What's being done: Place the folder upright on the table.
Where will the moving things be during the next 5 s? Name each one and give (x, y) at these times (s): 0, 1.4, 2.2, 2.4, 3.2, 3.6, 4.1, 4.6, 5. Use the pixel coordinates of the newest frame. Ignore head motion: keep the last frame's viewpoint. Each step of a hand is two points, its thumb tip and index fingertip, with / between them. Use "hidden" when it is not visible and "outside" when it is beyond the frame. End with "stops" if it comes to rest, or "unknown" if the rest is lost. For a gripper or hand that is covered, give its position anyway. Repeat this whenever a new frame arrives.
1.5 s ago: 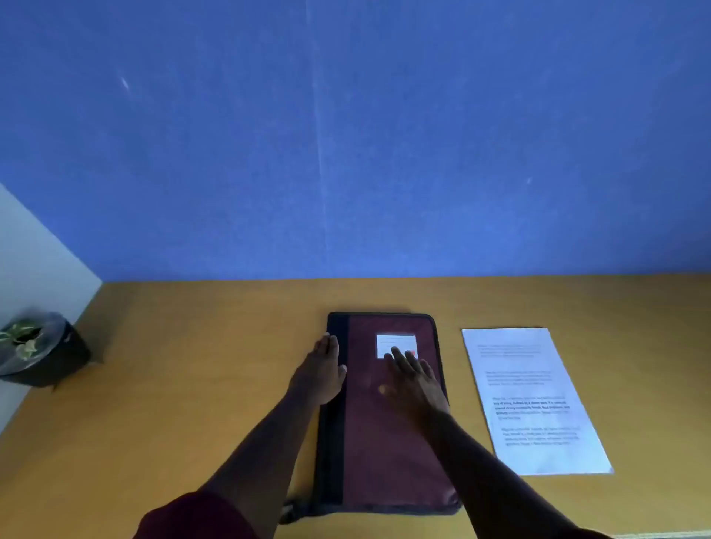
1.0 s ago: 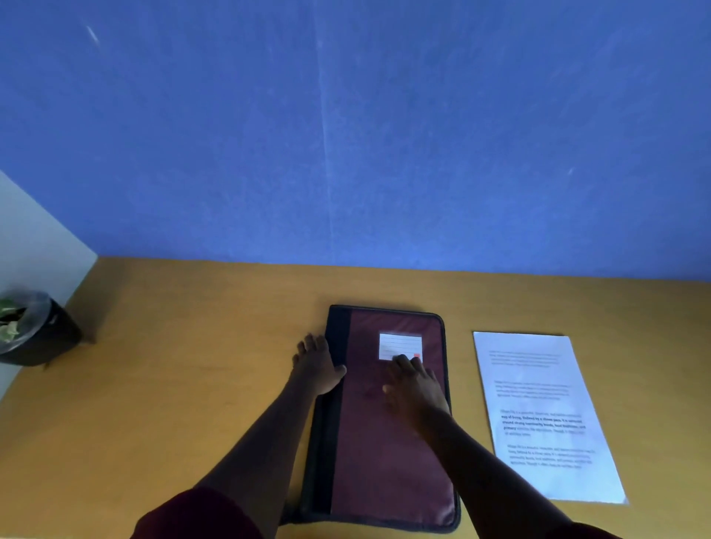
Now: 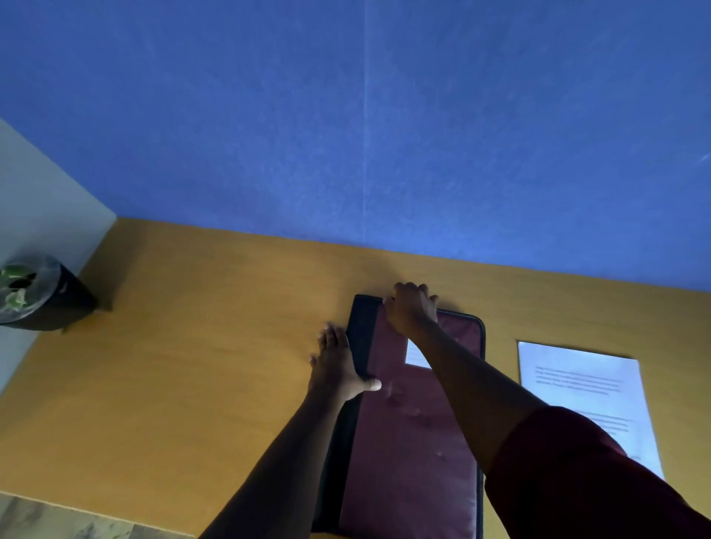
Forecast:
left hand: (381, 383)/(333, 324) (380, 382)/(332, 323) (379, 383)/(332, 323) (379, 382)/(332, 324) (380, 383)/(333, 324) (381, 383)/(334, 325) (381, 385)/(335, 325) (379, 390)/(335, 334) (370, 431)/(330, 365)
right hand: (389, 296)/(398, 297) (351, 296)/(356, 292) (378, 290)/(367, 294) (380, 283)/(373, 289) (467, 307)/(460, 309) (494, 322)/(486, 326) (505, 355)/(498, 353) (501, 392)/(496, 391) (501, 426)/(497, 429)

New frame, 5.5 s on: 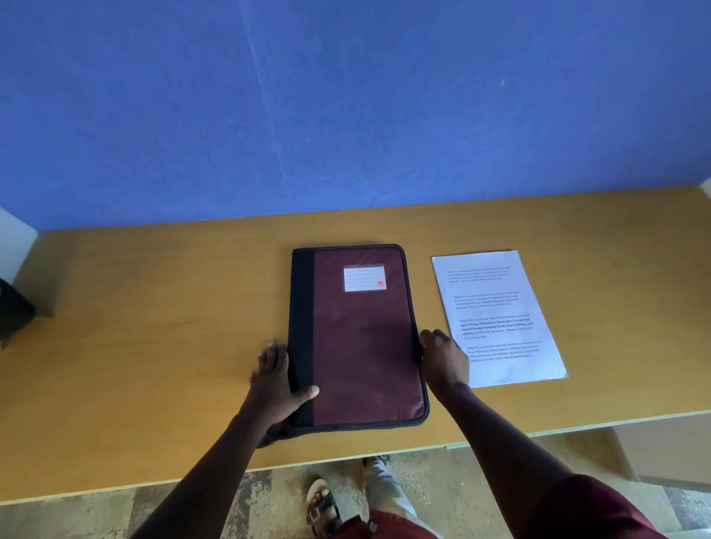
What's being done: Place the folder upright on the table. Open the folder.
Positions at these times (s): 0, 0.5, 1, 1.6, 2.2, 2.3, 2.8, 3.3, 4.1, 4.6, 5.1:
left hand: (319, 386)/(281, 342) (313, 410)/(278, 364) (307, 418)/(280, 373) (288, 443)/(278, 424) (276, 442)/(269, 443) (274, 442)/(270, 441) (266, 444)/(273, 441) (265, 436)/(278, 427) (324, 379)/(328, 360) (378, 349)/(374, 324) (417, 347)/(389, 305)
right hand: (429, 348)/(428, 353) (436, 385)/(432, 391) (441, 428)/(434, 430) (390, 445)/(386, 453) (345, 445)/(339, 455) (333, 444)/(328, 456) (288, 450)/(289, 455) (270, 448)/(274, 451) (377, 394)/(374, 396) (418, 355)/(411, 339) (416, 336)/(413, 311)

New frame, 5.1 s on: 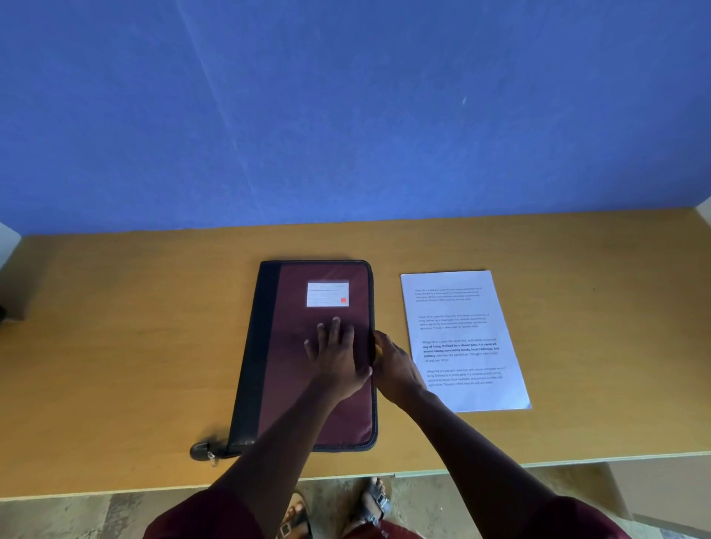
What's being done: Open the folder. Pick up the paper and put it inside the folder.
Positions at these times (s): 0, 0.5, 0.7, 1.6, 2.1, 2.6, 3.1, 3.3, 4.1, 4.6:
maroon zip folder: (310, 352) (308, 352) (308, 352) (301, 350) (253, 362) (232, 362) (241, 356) stops
left hand: (372, 368)/(348, 323) (383, 370)/(351, 320) (387, 371)/(354, 319) (301, 314)/(300, 268) (169, 304)/(164, 252) (133, 336)/(90, 296) (155, 361)/(113, 329) (163, 363)/(118, 332) (197, 339)/(163, 321) (347, 331)/(322, 300)
right hand: (370, 356)/(370, 331) (373, 353)/(374, 339) (376, 347)/(376, 343) (347, 384)/(377, 338) (338, 392)/(373, 338) (334, 391)/(364, 340) (332, 385)/(366, 339) (332, 385)/(366, 338) (339, 382)/(369, 338) (397, 356)/(421, 320)

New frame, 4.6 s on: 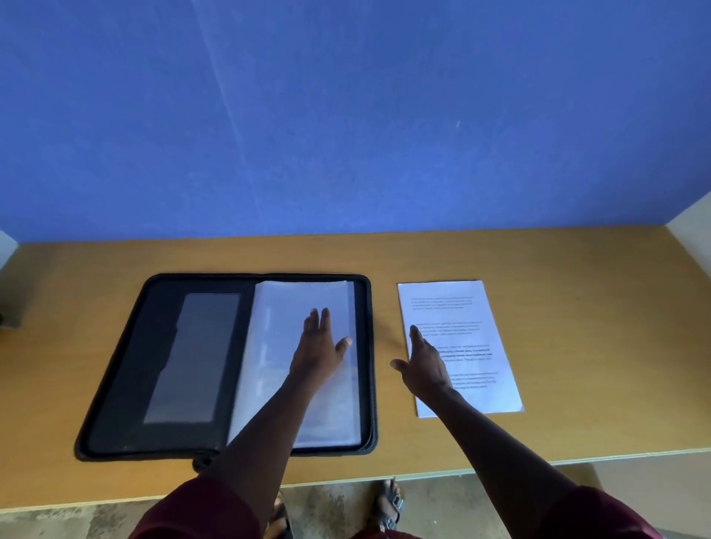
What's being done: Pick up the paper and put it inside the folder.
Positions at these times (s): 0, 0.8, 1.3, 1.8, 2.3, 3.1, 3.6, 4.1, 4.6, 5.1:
stack of printed white paper: (455, 345) (455, 345) (454, 346) (459, 346) (454, 347) (458, 298) (449, 292) stops
left hand: (349, 337)/(324, 307) (430, 344)/(409, 319) (425, 323)/(412, 326) (438, 321)/(433, 326) (426, 332)/(428, 326) (425, 297)/(426, 286) (410, 302)/(413, 293) (400, 305)/(399, 302) (397, 304)/(395, 303) (396, 309)/(394, 316)
right hand: (396, 361)/(418, 326) (480, 353)/(498, 329) (480, 354)/(493, 331) (481, 353)/(494, 328) (481, 354)/(494, 329) (496, 302)/(499, 303) (486, 308)/(483, 300) (485, 312)/(481, 305) (482, 312)/(478, 307) (478, 313)/(475, 312)

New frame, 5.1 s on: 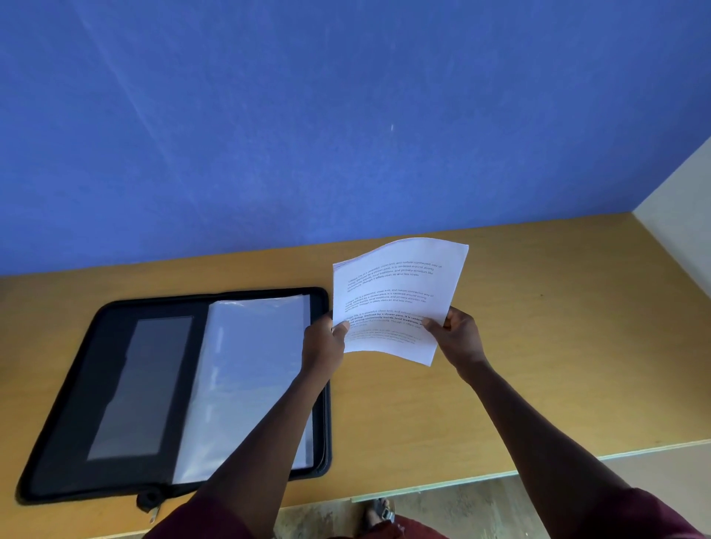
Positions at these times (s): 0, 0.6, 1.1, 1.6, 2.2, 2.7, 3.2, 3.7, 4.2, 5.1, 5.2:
stack of printed white paper: (393, 304) (355, 308) (307, 296) (285, 224) (253, 217) (241, 213) (232, 220) (236, 237) (256, 238) (258, 242) (255, 246)
left hand: (342, 322)/(340, 329) (309, 321)/(315, 314) (262, 298)/(270, 289) (213, 311)/(226, 294) (226, 309)/(228, 300) (211, 311)/(218, 310) (229, 311)/(231, 306) (233, 307)/(231, 305) (233, 308)/(231, 306) (208, 304)/(209, 305) (206, 303)/(209, 304)
right hand: (427, 321)/(423, 320) (392, 313)/(391, 301) (341, 290)/(336, 278) (313, 234)/(314, 220) (279, 228)/(282, 217) (270, 224)/(271, 214) (262, 232)/(263, 224) (266, 244)/(266, 236) (281, 242)/(281, 232) stops

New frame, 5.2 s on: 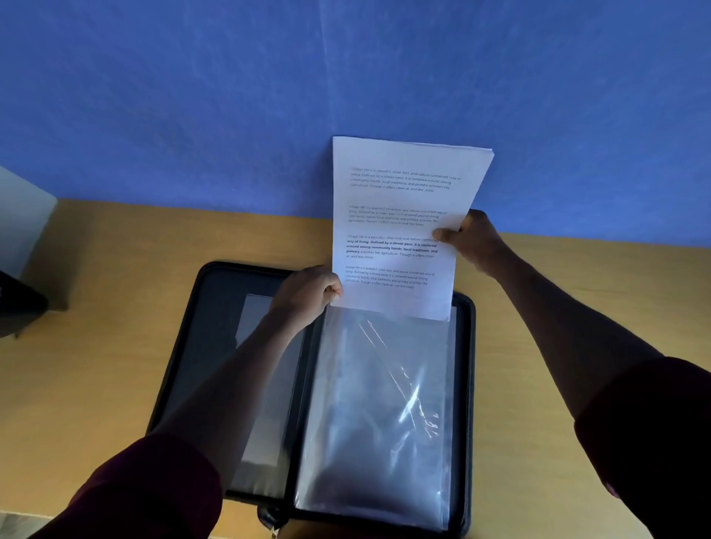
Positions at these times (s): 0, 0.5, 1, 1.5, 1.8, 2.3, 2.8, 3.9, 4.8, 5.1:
stack of printed white paper: (400, 230) (396, 255) (391, 268) (386, 296) (385, 297) (384, 321) (383, 325) (385, 331) (382, 371) (382, 377)
left hand: (331, 294)/(335, 297) (367, 332)/(372, 308) (396, 361)/(387, 312) stops
right hand: (434, 235)/(434, 221) (430, 261)/(429, 246) (436, 248)/(434, 236) (429, 279)/(426, 267) (438, 259)/(433, 249) (437, 285)/(429, 276) (439, 272)/(434, 245) (400, 264)/(391, 249) (392, 285)/(382, 278) (394, 287)/(379, 282)

